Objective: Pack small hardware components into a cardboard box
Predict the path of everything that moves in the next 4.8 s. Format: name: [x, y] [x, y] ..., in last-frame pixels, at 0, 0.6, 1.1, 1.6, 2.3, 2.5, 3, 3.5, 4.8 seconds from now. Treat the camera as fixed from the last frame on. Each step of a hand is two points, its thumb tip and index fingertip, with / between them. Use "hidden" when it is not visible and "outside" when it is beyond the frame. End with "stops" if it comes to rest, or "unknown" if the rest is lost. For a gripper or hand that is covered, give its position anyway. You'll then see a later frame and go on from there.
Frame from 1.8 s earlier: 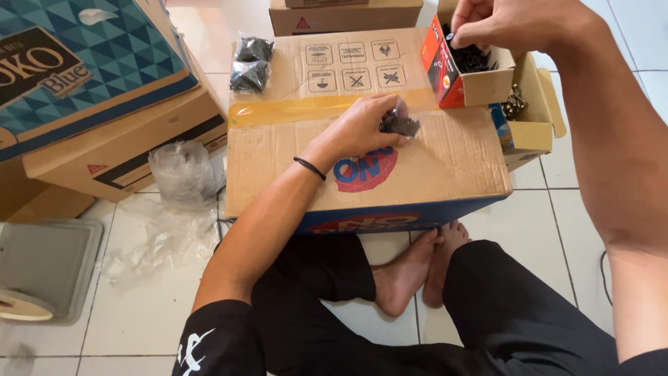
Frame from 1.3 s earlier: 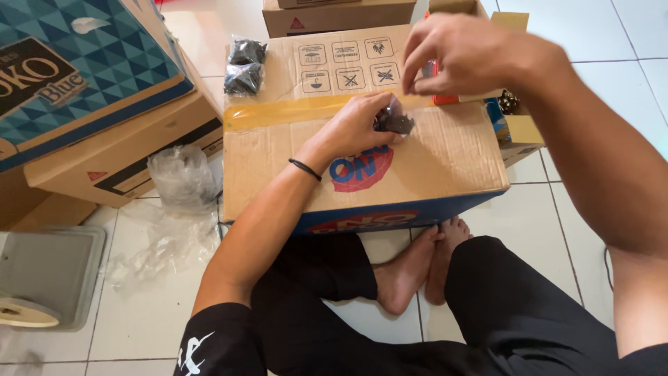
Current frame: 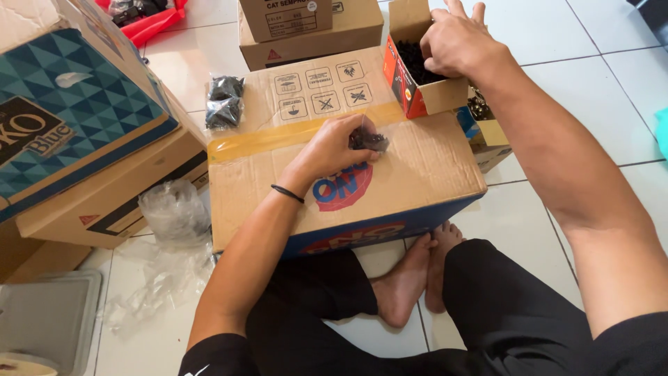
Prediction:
right hand: [429, 62]/[426, 65] [400, 51]/[397, 51] [375, 97]/[378, 100] [375, 123]/[378, 122] [441, 66]/[449, 70] [432, 64]/[445, 65] [432, 62]/[440, 57] [430, 63]/[436, 58] [408, 31]/[411, 32]

